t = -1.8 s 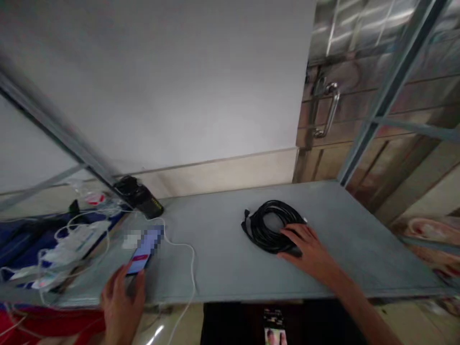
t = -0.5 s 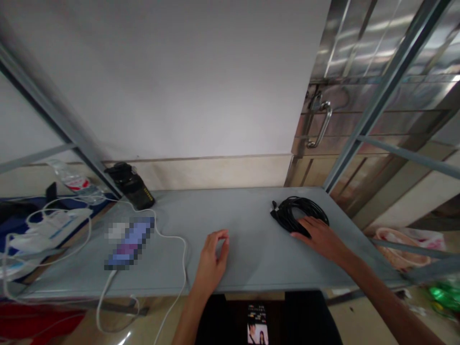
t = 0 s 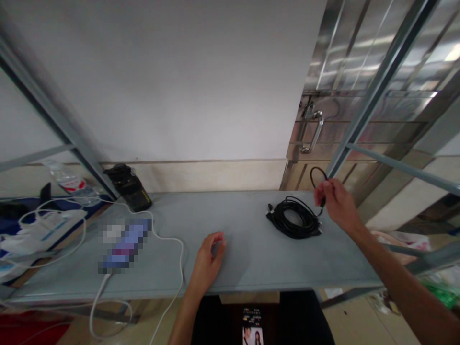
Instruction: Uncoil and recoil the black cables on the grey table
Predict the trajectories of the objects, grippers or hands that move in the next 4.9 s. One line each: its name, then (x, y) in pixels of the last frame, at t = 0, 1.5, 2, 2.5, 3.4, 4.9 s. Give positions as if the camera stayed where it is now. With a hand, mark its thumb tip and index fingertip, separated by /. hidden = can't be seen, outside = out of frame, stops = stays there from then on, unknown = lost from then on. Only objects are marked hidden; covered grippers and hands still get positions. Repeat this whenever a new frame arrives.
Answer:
black HDMI cable: (313, 196) hidden hidden (259, 255) (234, 227) (220, 222)
left hand: (225, 241)/(224, 236) (299, 234)/(298, 231) (235, 222)/(237, 219) (179, 234)/(182, 231) (227, 251)/(234, 241) (217, 235)/(211, 221)

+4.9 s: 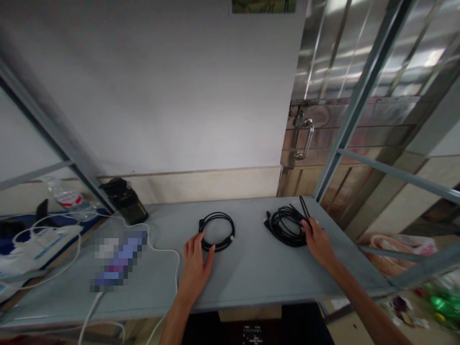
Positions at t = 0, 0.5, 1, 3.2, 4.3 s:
black HDMI cable: (296, 218) (332, 192) (292, 220) (379, 247) (251, 273)
left hand: (213, 246)/(207, 231) (210, 245)/(207, 233) (253, 284)/(248, 250) (321, 339)/(313, 317) (172, 254)/(178, 254)
right hand: (303, 222)/(301, 224) (349, 178)/(338, 183) (298, 235)/(283, 237) (437, 235)/(406, 277) (338, 243)/(314, 244)

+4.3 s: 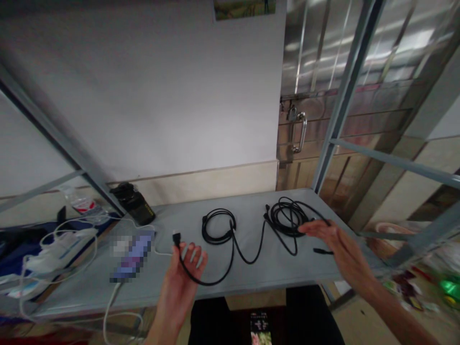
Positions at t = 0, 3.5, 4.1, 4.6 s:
black HDMI cable: (248, 259) (235, 223) stops
black HDMI cable: hidden (289, 213) (288, 213) (309, 175)
left hand: (177, 247)/(183, 246) (243, 240)/(242, 237) (227, 227)/(227, 224) (225, 226)/(226, 226)
right hand: (325, 226)/(306, 230) (307, 312)/(305, 312) (284, 227)/(287, 227) (324, 160)/(324, 174)

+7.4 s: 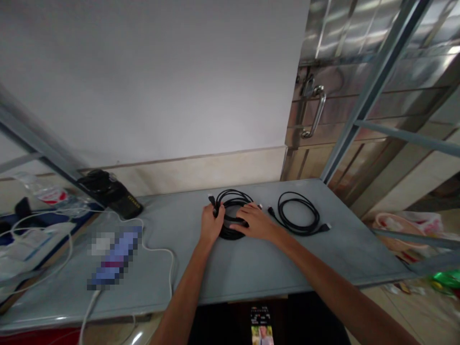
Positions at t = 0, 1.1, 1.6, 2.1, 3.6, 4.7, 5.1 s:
black HDMI cable: (234, 214) (240, 212) (240, 213) (241, 214) (241, 217) stops
left hand: (224, 204)/(224, 203) (226, 209)/(235, 208) (228, 207)/(227, 198) (229, 211)/(227, 200) (230, 212)/(231, 203) (234, 207)/(232, 204) (218, 199)/(222, 202)
right hand: (231, 228)/(238, 222) (235, 234)/(241, 225) (236, 235)/(247, 226) (238, 225)/(251, 225) (246, 206)/(257, 217) (250, 204)/(262, 218) (280, 208)/(289, 196)

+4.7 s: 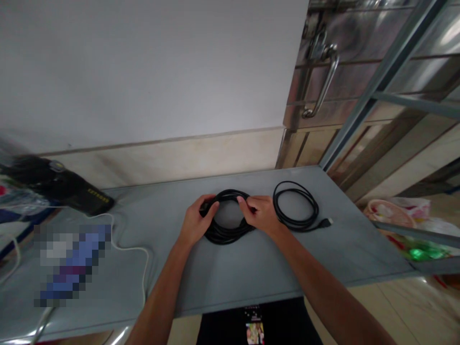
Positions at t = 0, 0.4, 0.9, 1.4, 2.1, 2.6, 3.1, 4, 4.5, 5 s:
black HDMI cable: (295, 206) (295, 206) (301, 203) (296, 171) (229, 173) (224, 175) (216, 174) (228, 177) (224, 173) (221, 177)
left hand: (219, 202)/(218, 198) (199, 193)/(206, 196) (202, 193)/(206, 195) (211, 201)/(211, 198) (221, 175)/(225, 178) (214, 173)/(218, 175) (179, 166)/(187, 166) (154, 176)/(163, 180) (191, 168)/(198, 172) (200, 171)/(210, 167)
right hand: (238, 200)/(252, 216) (274, 204)/(285, 190) (292, 218)/(299, 221) (327, 153)/(318, 170) (228, 192)/(225, 186) (233, 188)/(231, 190) unknown

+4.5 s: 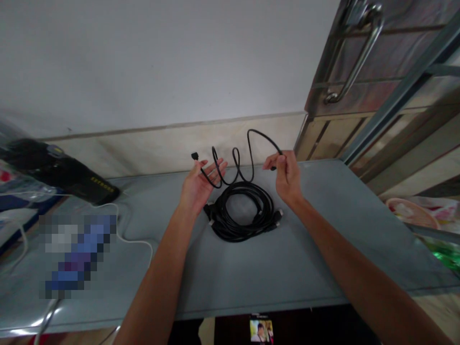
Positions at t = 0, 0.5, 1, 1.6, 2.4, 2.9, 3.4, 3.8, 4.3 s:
black HDMI cable: (236, 163) (232, 168) (222, 162) (205, 161) (193, 157) (223, 164) (249, 160) (292, 152) (230, 195)
left hand: (199, 158)/(207, 162) (209, 160)/(220, 157) (214, 153)/(224, 151) (154, 159)/(182, 190) (155, 160)/(167, 179) (187, 155)/(207, 174) (254, 184)/(245, 167) (240, 192)/(245, 181) (242, 190)/(240, 184)
right hand: (282, 156)/(272, 163) (238, 192)/(229, 188) (238, 191)/(228, 192) (233, 190)/(255, 156) (237, 188)/(236, 176) (226, 200)/(229, 181) unknown

